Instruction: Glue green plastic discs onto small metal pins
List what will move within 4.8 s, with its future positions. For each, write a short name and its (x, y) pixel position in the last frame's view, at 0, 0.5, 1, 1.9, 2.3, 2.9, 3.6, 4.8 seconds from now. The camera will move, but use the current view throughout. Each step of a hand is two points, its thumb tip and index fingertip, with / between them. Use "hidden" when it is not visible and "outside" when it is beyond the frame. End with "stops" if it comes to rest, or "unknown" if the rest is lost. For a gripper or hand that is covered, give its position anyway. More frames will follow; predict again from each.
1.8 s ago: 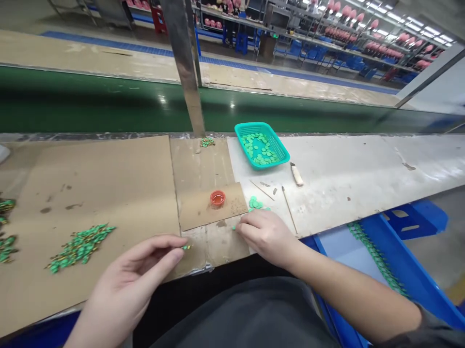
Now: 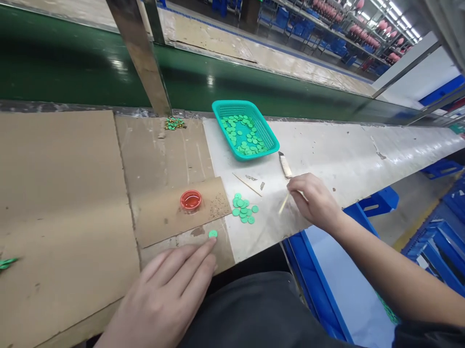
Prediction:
wooden glue applicator stick with metal tip: (286, 200) (228, 183) (158, 191) (200, 199) (205, 201) (235, 259) (232, 256) (160, 200)
right hand: (291, 191)/(282, 192) (225, 195)/(220, 199) (191, 196)/(189, 205) (215, 200)/(208, 204) (217, 202)/(211, 207) (222, 249)/(213, 248) (221, 246)/(211, 246) (188, 197)/(189, 207)

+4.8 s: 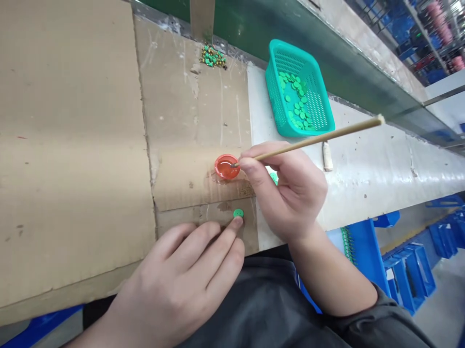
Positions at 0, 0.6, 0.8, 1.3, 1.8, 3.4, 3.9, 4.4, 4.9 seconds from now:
wooden glue applicator stick with metal tip: (308, 142) (303, 143) (354, 178) (321, 262) (319, 257) (278, 231) (321, 209) (311, 209) (310, 215)
small metal pin with green parts: hidden hidden hidden hidden hidden (200, 255) (241, 217) stops
left hand: (227, 252)/(234, 246) (230, 253)/(234, 247) (228, 253)/(233, 248) (227, 255)/(236, 244) (229, 256)/(237, 246) (192, 261)/(182, 249) (238, 221)/(231, 215) (236, 218)/(229, 213) (235, 223)/(237, 220)
right hand: (243, 157)/(241, 173) (245, 157)/(239, 167) (271, 181)/(268, 180) (265, 233)/(260, 228) (264, 231)/(258, 226) (273, 224)/(259, 216) (299, 218)/(313, 210) (298, 219)/(296, 222) (299, 224)/(295, 224)

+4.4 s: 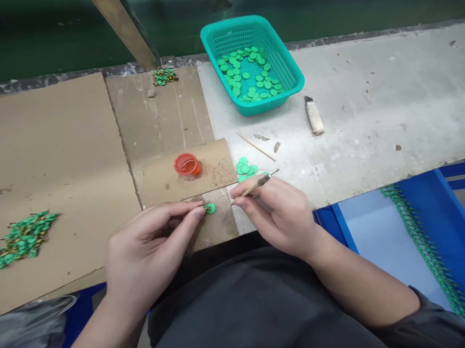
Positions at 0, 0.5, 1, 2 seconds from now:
wooden glue applicator stick with metal tip: (254, 187) (255, 193) (209, 175) (172, 198)
left hand: (198, 210)/(195, 207) (200, 215)/(202, 212) stops
right hand: (238, 201)/(232, 205) (241, 205)/(230, 207) (217, 198)/(210, 210) (211, 203)/(192, 213)

